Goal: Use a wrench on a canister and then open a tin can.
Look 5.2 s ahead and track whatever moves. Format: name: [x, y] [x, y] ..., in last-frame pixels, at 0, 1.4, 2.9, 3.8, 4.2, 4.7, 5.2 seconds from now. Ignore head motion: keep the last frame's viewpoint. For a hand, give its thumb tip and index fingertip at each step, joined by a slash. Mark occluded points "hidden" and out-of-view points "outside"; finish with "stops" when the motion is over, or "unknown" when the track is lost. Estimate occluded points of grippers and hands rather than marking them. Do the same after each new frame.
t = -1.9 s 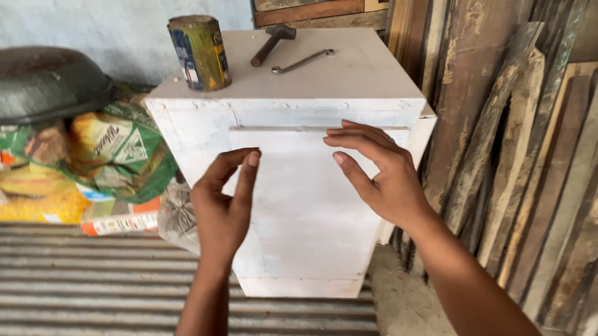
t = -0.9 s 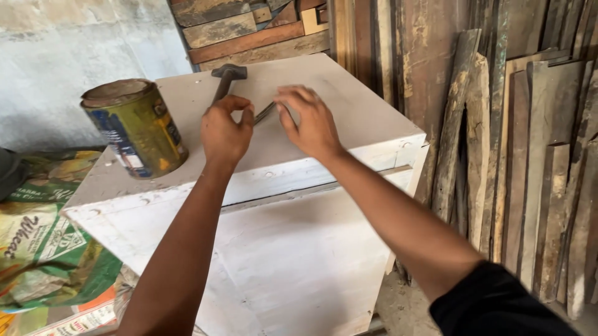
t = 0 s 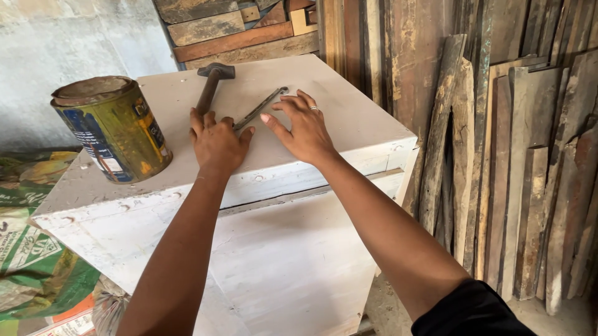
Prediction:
metal double-ended ring wrench: [259, 109] [261, 114] [288, 124] [287, 113] [293, 110] [287, 109] [276, 114]
left hand: [252, 131]/[231, 127] [251, 137]/[244, 135] [256, 138]/[258, 126] [260, 124]/[264, 120] [262, 114]/[265, 113] [247, 108]/[242, 100] [236, 112]/[236, 109]
right hand: [263, 119]/[275, 107] [269, 115]/[281, 107] [278, 119]/[286, 106] [303, 104]/[317, 92] [329, 86]/[339, 78] [335, 91]/[341, 87] [330, 92]/[326, 88]

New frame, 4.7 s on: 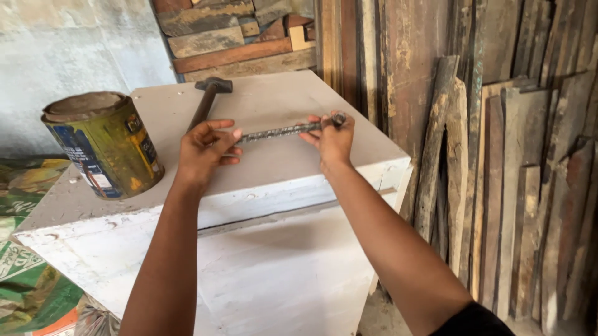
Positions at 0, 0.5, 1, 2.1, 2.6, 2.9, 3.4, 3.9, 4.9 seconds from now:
metal double-ended ring wrench: [278, 133] [267, 138] [273, 138] [330, 160] [426, 259] outside hidden hidden hidden
left hand: [237, 133]/[233, 124] [227, 136]/[226, 132] [229, 137]/[231, 134] [286, 135]/[288, 130] [367, 211]/[366, 189] [449, 291]/[467, 253] outside unknown
right hand: [326, 116]/[332, 112] [320, 117]/[317, 112] [324, 118]/[320, 112] [410, 173]/[404, 154] outside/[564, 285] outside unknown

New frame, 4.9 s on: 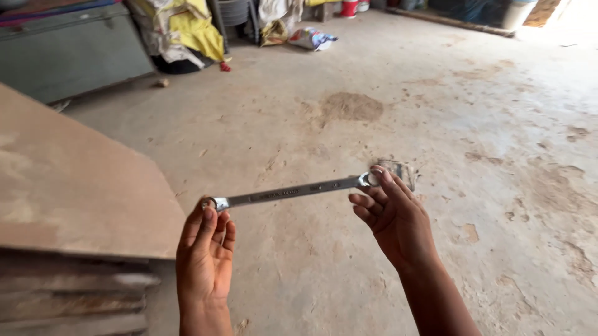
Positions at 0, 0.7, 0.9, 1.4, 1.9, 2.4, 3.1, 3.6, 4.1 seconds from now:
metal double-ended ring wrench: [292, 192] [392, 125] [413, 121] [391, 102] [360, 65] [340, 56] [348, 37] [367, 39] [365, 37]
left hand: [208, 213]/[208, 202] [321, 137]/[314, 127] [351, 135]/[339, 121] [349, 108]/[336, 98] [318, 63]/[311, 60] [299, 52]/[294, 57] [302, 37]/[310, 41] [332, 44]/[333, 44] [335, 40]/[335, 40]
right hand: [391, 176]/[374, 169] [486, 120]/[462, 111] [499, 115]/[476, 106] [463, 97]/[443, 94] [429, 61]/[412, 65] [399, 52]/[387, 55] [398, 37]/[388, 36] [410, 35]/[401, 35] [402, 32]/[396, 35]

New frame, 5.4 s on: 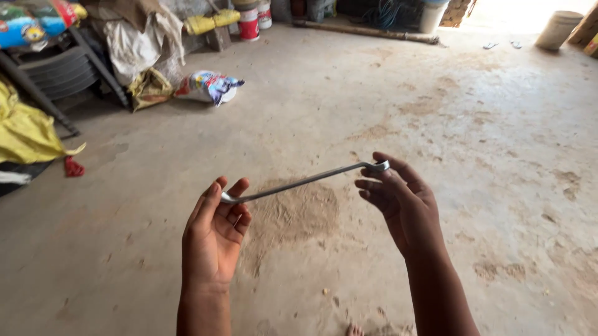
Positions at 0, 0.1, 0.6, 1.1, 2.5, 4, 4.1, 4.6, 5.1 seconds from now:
metal double-ended ring wrench: [303, 182] [318, 158] [345, 123] [315, 76] [321, 30] outside outside outside outside
left hand: [214, 186]/[224, 181] [234, 164]/[243, 160] [284, 127]/[288, 122] [261, 74]/[265, 68] [285, 28]/[289, 30] outside outside outside outside
right hand: [388, 172]/[377, 155] [402, 151]/[386, 133] [415, 106]/[400, 103] [374, 67]/[367, 62] [357, 20]/[353, 19] outside outside outside outside

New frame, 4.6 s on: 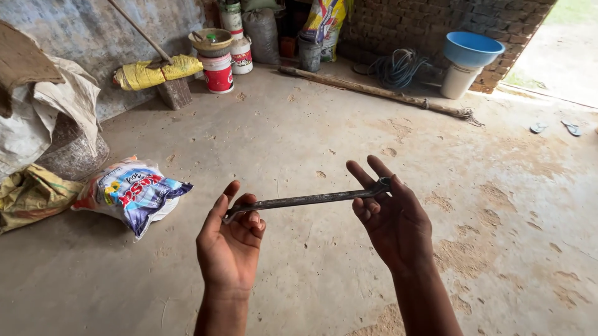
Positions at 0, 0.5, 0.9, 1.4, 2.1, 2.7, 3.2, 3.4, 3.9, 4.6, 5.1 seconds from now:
metal double-ended ring wrench: [306, 200] [279, 145] [243, 92] [244, 82] [272, 36] [277, 24] [256, 9] [253, 6] outside outside outside
left hand: [221, 199]/[236, 184] [205, 139]/[215, 130] [182, 82]/[192, 75] [192, 72]/[203, 69] [239, 37]/[230, 29] [242, 15]/[242, 10] [230, 4]/outside [228, 4]/outside outside outside outside
right hand: [399, 180]/[372, 160] [348, 136]/[333, 121] [304, 86]/[295, 79] [297, 76]/[291, 73] [313, 36]/[308, 30] [317, 23]/[310, 26] [291, 9]/[285, 12] [288, 6]/[283, 5] outside outside outside

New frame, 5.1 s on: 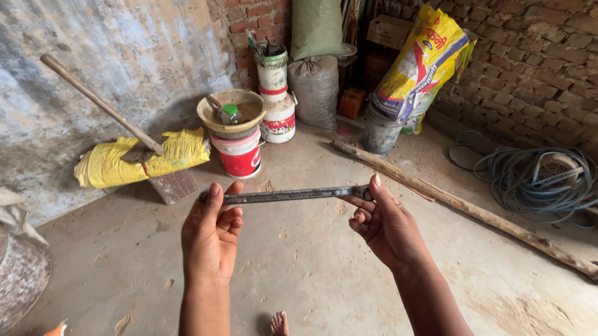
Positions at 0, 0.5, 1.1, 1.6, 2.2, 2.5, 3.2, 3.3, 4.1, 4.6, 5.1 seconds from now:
metal double-ended ring wrench: [290, 195] [252, 118] [269, 87] [295, 51] [291, 46] [289, 30] [261, 16] [261, 15] [263, 19] [258, 32] [266, 45]
left hand: [214, 190]/[219, 191] [185, 110]/[198, 109] [216, 83]/[222, 84] [246, 52]/[251, 53] [252, 43]/[255, 46] [251, 28]/[254, 29] [227, 12]/[230, 14] [228, 11]/[231, 13] [243, 4]/[246, 7] [241, 5]/[243, 9] [261, 25]/[262, 30]
right hand: [381, 180]/[368, 195] [321, 112]/[316, 122] [328, 91]/[319, 90] [341, 49]/[336, 49] [332, 47]/[328, 48] [329, 30]/[325, 33] [297, 15]/[293, 19] [296, 14]/[293, 19] [285, 26]/[281, 33] [275, 48]/[274, 53] [270, 54]/[269, 58]

